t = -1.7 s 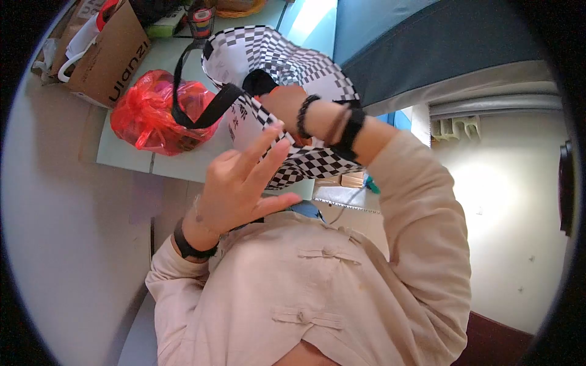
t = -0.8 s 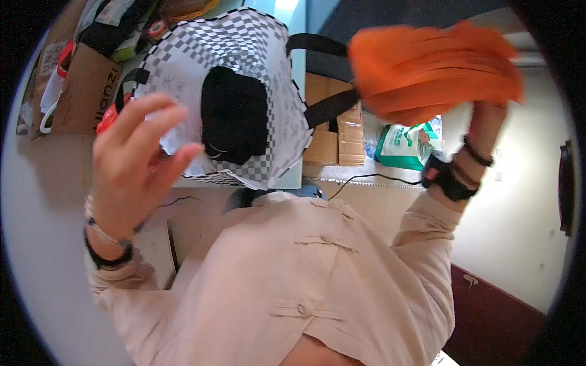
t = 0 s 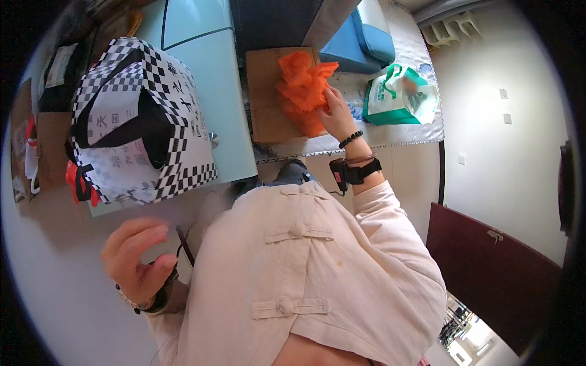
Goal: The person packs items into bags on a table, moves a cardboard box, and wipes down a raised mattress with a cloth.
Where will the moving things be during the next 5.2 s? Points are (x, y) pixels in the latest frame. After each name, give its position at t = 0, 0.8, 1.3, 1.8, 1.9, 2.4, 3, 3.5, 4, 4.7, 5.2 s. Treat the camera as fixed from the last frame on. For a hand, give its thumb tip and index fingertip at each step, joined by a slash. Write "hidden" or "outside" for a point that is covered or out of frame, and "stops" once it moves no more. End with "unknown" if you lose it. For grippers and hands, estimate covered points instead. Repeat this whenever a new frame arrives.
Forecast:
orange bag: (305, 91) (334, 102) (351, 118) (370, 91) (375, 88) (342, 90) (331, 112) (321, 106) (326, 97) (328, 94) (332, 102)
left hand: (178, 257)/(161, 228) (326, 106)/(328, 92) (332, 85)/(330, 85) (364, 99)/(357, 83) (370, 91)/(362, 78) (319, 63)/(318, 71) (331, 114)/(319, 105) (320, 112)/(308, 91) (332, 85)/(324, 67) (300, 111)/(286, 102) (309, 122)/(300, 108)
right hand: (321, 108)/(324, 89) (341, 121)/(339, 113) (356, 98)/(359, 89) (354, 60)/(355, 58) (362, 53)/(359, 45) (368, 58)/(355, 56) (357, 119)/(342, 98) (326, 94)/(317, 84) (334, 74)/(332, 73) (368, 76)/(366, 77) (347, 124)/(337, 102)

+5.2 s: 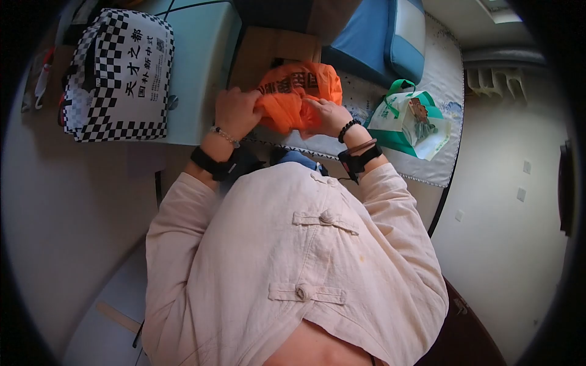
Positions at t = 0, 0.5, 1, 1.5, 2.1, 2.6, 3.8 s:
orange bag: (298, 93) (300, 89) (310, 97) (304, 94) (315, 87) (312, 86) (297, 102)
left hand: (258, 107)/(254, 90) (281, 92)/(281, 75) (276, 100)/(277, 91) (172, 111)/(169, 97) (138, 130)/(161, 89) (145, 123)/(176, 78) (290, 88)/(296, 57)
right hand: (313, 123)/(310, 97) (348, 84)/(343, 75) (355, 100)/(352, 91) (435, 115)/(431, 100) (429, 121)/(445, 79) (415, 125)/(431, 83) (299, 86)/(285, 73)

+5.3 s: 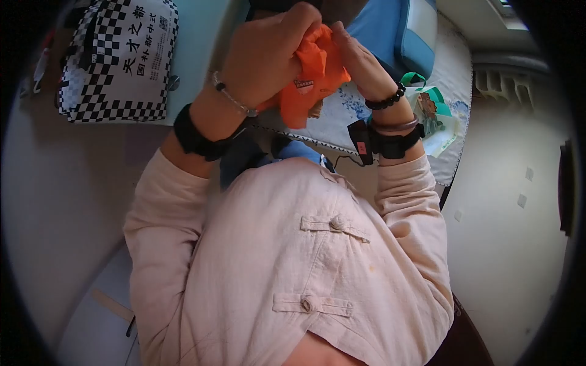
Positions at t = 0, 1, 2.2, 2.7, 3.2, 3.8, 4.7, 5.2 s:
black-and-white checkered tote bag: (119, 62) (119, 62) (119, 62) (119, 62) (119, 62) (119, 62) (104, 64) (94, 64)
orange bag: (309, 75) (291, 82) (276, 89) (276, 94) (253, 91) (138, 100) stops
left hand: (309, 48)/(316, 20) (202, 86)/(213, 93) (292, 77)/(296, 69) (280, 71)/(282, 61) (249, 82)/(249, 75) (50, 137)/(44, 131) (75, 142)/(69, 138) (74, 119)/(68, 115)
right hand: (339, 27)/(308, 34) (375, 64)/(372, 65) (301, 94)/(295, 91) (299, 72)/(286, 62) (285, 69)/(276, 62) unknown

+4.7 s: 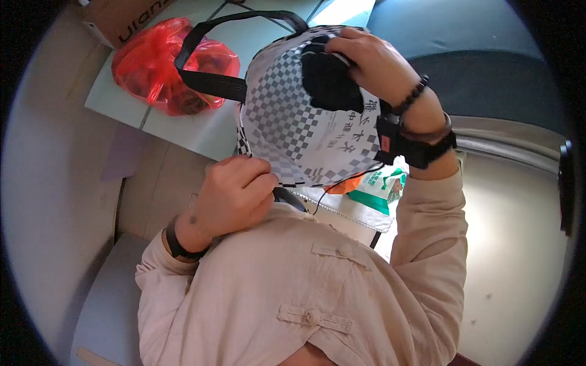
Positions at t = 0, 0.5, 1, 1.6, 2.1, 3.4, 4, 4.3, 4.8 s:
black-and-white checkered tote bag: (311, 110) (312, 103) (321, 97) (317, 88) (319, 113) (320, 104) (345, 116) (341, 109) (334, 109)
orange bag: (343, 186) (343, 186) (356, 171) (489, 152) (343, 74) (305, 79) stops
red plastic bag of items: (172, 69) (172, 69) (172, 69) (172, 69) (172, 69) (172, 69) (172, 69) (172, 69) (174, 56)
left hand: (266, 188)/(271, 182) (278, 156)/(286, 149) (281, 151)/(293, 143) (305, 150)/(315, 143) (290, 160)/(294, 155) (296, 1)/outside outside (196, 64)/(199, 0) (132, 37)/(138, 26)
right hand: (345, 59)/(324, 49) (440, 123)/(439, 110) (355, 168)/(359, 163) (542, 184)/(537, 151) (406, 38)/(387, 31) (403, 112)/(396, 103) (360, 169)/(363, 166) (338, 188)/(342, 185) (346, 170)/(347, 163)

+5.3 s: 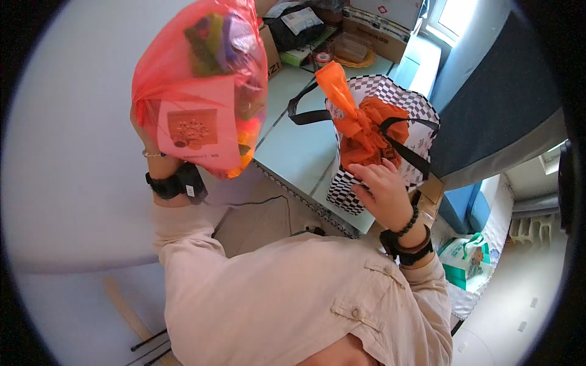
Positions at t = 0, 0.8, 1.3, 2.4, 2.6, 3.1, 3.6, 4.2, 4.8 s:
black-and-white checkered tote bag: (380, 142) (363, 184) (355, 181) (365, 156) (372, 158) (376, 163) (330, 113) (245, 89) (250, 89)
orange bag: (371, 128) (371, 128) (371, 128) (371, 128) (371, 128) (353, 109) (323, 81) (278, 71) (239, 66)
red plastic bag of items: (203, 90) (413, 114) (424, 144) (386, 144) (386, 144) (389, 157) (312, 117) (229, 76) (248, 68)
left hand: (146, 100)/(164, 85) (378, 48)/(387, 44) (399, 109)/(400, 105) (281, 75)/(277, 67) (269, 78)/(254, 77) (411, 98)/(401, 60) (300, 179)/(278, 115) (237, 113)/(203, 104) (264, 154)/(236, 132)
right hand: (357, 188)/(356, 169) (396, 201)/(400, 175) (432, 171)/(433, 152) (489, 132)/(478, 126) (489, 135)/(478, 117) (440, 136)/(413, 128) outside/(297, 1) (205, 36)/(205, 44) (339, 206)/(351, 189)

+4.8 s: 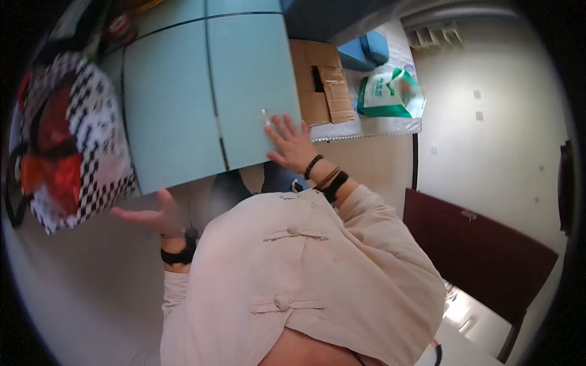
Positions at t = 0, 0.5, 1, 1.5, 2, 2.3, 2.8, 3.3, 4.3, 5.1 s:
brown cardboard box: (319, 82) (319, 82) (307, 83) (315, 82) (320, 82) stops
green-and-white tote bag: (391, 93) (391, 93) (391, 93) (391, 93) (387, 96) (384, 96) (395, 95) (387, 98) (388, 97) (369, 109)
left hand: (164, 186)/(120, 208) (264, 138)/(242, 120) (265, 139)/(248, 119) (268, 135)/(253, 120) (376, 108)/(369, 92) (416, 96)/(420, 83) (406, 95)/(407, 94) (407, 86)/(405, 84) (392, 79)/(387, 79) (388, 109)/(380, 109)
right hand: (271, 149)/(269, 124) (342, 104)/(351, 93) (327, 110)/(335, 102) (336, 116)/(347, 101) (415, 107)/(409, 111) (410, 112)/(404, 117) (423, 100)/(425, 95) (415, 94)/(414, 91) (414, 106)/(412, 107) (406, 122)/(400, 119)

